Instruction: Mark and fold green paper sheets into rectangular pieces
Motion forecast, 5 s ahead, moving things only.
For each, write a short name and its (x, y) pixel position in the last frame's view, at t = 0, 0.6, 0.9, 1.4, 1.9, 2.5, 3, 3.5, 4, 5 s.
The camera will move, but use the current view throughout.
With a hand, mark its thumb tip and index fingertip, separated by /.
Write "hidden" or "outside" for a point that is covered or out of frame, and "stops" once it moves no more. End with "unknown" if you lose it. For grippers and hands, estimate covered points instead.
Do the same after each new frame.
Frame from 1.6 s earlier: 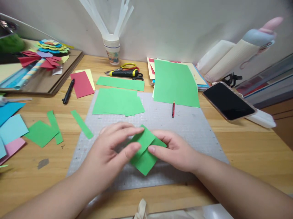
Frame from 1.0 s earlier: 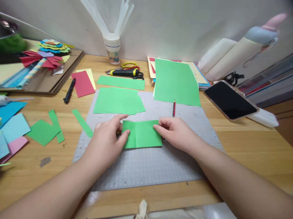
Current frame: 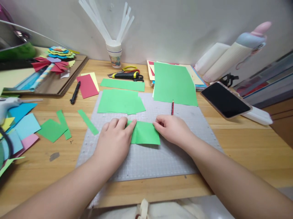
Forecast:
folded green paper piece: (134, 135) (134, 135) (134, 133) (134, 133) (130, 134) (85, 118) hidden hidden hidden hidden
small green paper square: (148, 133) (149, 134) (149, 132) (154, 134) (139, 100) (134, 104) stops
red pencil: (173, 108) (173, 108) (173, 108) (173, 108) (173, 108) (173, 108) (174, 111) (172, 103) (169, 96) (171, 93)
left hand: (129, 131)/(135, 122) (130, 130)/(133, 121) (129, 130)/(133, 121) (129, 129)/(132, 120) (132, 130)/(128, 129) (98, 113)/(83, 100) (83, 106)/(67, 98) (84, 102)/(76, 95) (91, 104)/(87, 99) (97, 107)/(95, 102)
right hand: (155, 123)/(159, 129) (155, 128)/(164, 135) (156, 131)/(162, 143) (163, 137)/(169, 143) (149, 99)/(151, 102) (177, 82)/(175, 82) (175, 108)/(171, 110) (183, 103)/(180, 104) (165, 102)/(164, 97) (162, 99)/(162, 97)

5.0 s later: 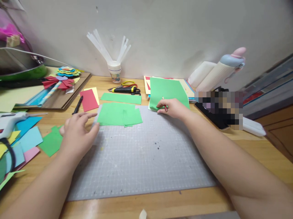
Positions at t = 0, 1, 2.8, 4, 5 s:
red pencil: (165, 107) (171, 107) (171, 103) (160, 151) (179, 211)
large green paper sheet: (168, 94) (169, 92) (171, 94) (108, 175) (165, 171)
left hand: (97, 121)/(96, 115) (161, 98)/(160, 99) (159, 100)/(158, 101) (64, 173)/(79, 152) (86, 134)/(83, 137)
right hand: (158, 111)/(158, 110) (160, 107)/(165, 109) (169, 106)/(166, 104) (150, 162)/(151, 146) (180, 203)/(169, 203)

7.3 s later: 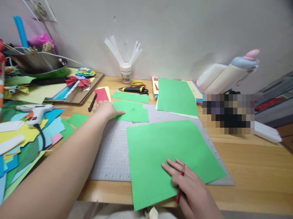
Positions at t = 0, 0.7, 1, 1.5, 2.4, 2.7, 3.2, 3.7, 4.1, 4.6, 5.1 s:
small green paper square: (140, 114) (140, 114) (140, 114) (140, 113) (132, 104) stops
red pencil: (180, 186) (180, 186) (180, 186) (179, 186) (181, 183) (180, 185) (172, 188) (137, 178) (204, 161) hidden hidden
large green paper sheet: (170, 158) (170, 159) (169, 159) (169, 159) (170, 158) (169, 158) (166, 156) (148, 145) (148, 143) (151, 143) (153, 142)
medium green paper rectangle: (127, 110) (122, 104) (121, 101) (118, 98) (122, 104) stops
right hand: (183, 186)/(171, 187) (184, 187)/(168, 182) (184, 187)/(168, 181) (184, 188)/(167, 180) (183, 187)/(168, 180) (183, 187)/(169, 183) (176, 184)/(155, 171) (140, 176)/(124, 170) (190, 156)/(190, 154) (194, 133)/(205, 135) (191, 124)/(201, 126)

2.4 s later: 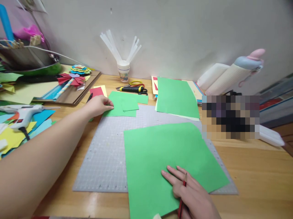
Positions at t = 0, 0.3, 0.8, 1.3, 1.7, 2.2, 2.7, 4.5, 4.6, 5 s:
red pencil: (183, 193) (182, 196) (174, 201) (135, 189) (209, 171) hidden hidden hidden hidden hidden
large green paper sheet: (170, 164) (170, 165) (167, 163) (147, 151) (147, 149) (150, 149) (152, 148) (145, 146) (148, 146) (135, 149)
left hand: (113, 109)/(112, 106) (116, 106)/(115, 101) (83, 127)/(72, 103) (87, 196)/(98, 181) (111, 179)/(118, 162) (111, 179)/(118, 162) (110, 179)/(118, 162) (77, 156)/(88, 151) (76, 162)/(95, 159) (83, 168)/(101, 163)
right hand: (185, 197)/(168, 191) (185, 198)/(170, 194) (178, 195)/(154, 182) (137, 186)/(121, 180) (193, 164)/(193, 162) (196, 138)/(208, 140) (193, 129)/(204, 130) unknown

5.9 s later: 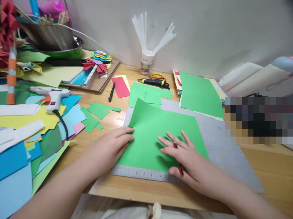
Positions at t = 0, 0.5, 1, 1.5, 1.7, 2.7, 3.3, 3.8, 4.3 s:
red pencil: (178, 159) (179, 162) (196, 137) (210, 116) (216, 126) (227, 146) stops
large green paper sheet: (161, 137) (163, 140) (168, 145) (170, 145) (169, 144) (172, 147) stops
left hand: (126, 143)/(133, 142) (129, 147)/(135, 146) (126, 148)/(135, 148) (127, 149)/(134, 145) (128, 148)/(133, 144) (109, 187)/(120, 173) (111, 187)/(121, 171) stops
right hand: (168, 169)/(160, 155) (170, 169)/(161, 155) (221, 108)/(225, 113) (202, 121)/(208, 120) (202, 130)/(213, 126) (206, 144)/(221, 144) stops

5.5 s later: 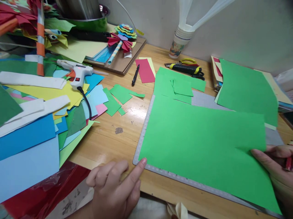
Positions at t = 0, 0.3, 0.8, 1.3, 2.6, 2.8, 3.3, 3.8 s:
red pencil: (288, 162) (289, 163) (288, 160) (286, 160) (272, 157) outside (226, 202) (230, 180)
large green paper sheet: (206, 147) (206, 147) (206, 147) (206, 147) (193, 142) (199, 143) stops
left hand: (133, 176)/(144, 161) (133, 176)/(144, 162) (135, 175)/(144, 162) (136, 176)/(143, 161) (142, 170)/(147, 162) (146, 168)/(148, 169) (164, 157)/(166, 153) (170, 162)/(183, 167)
right hand: (248, 152)/(274, 158) (248, 153)/(274, 157) (249, 151)/(273, 156) (248, 150)/(272, 156) (242, 147)/(258, 150) (290, 152)/outside (206, 203)/(195, 188) (219, 173)/(202, 175)

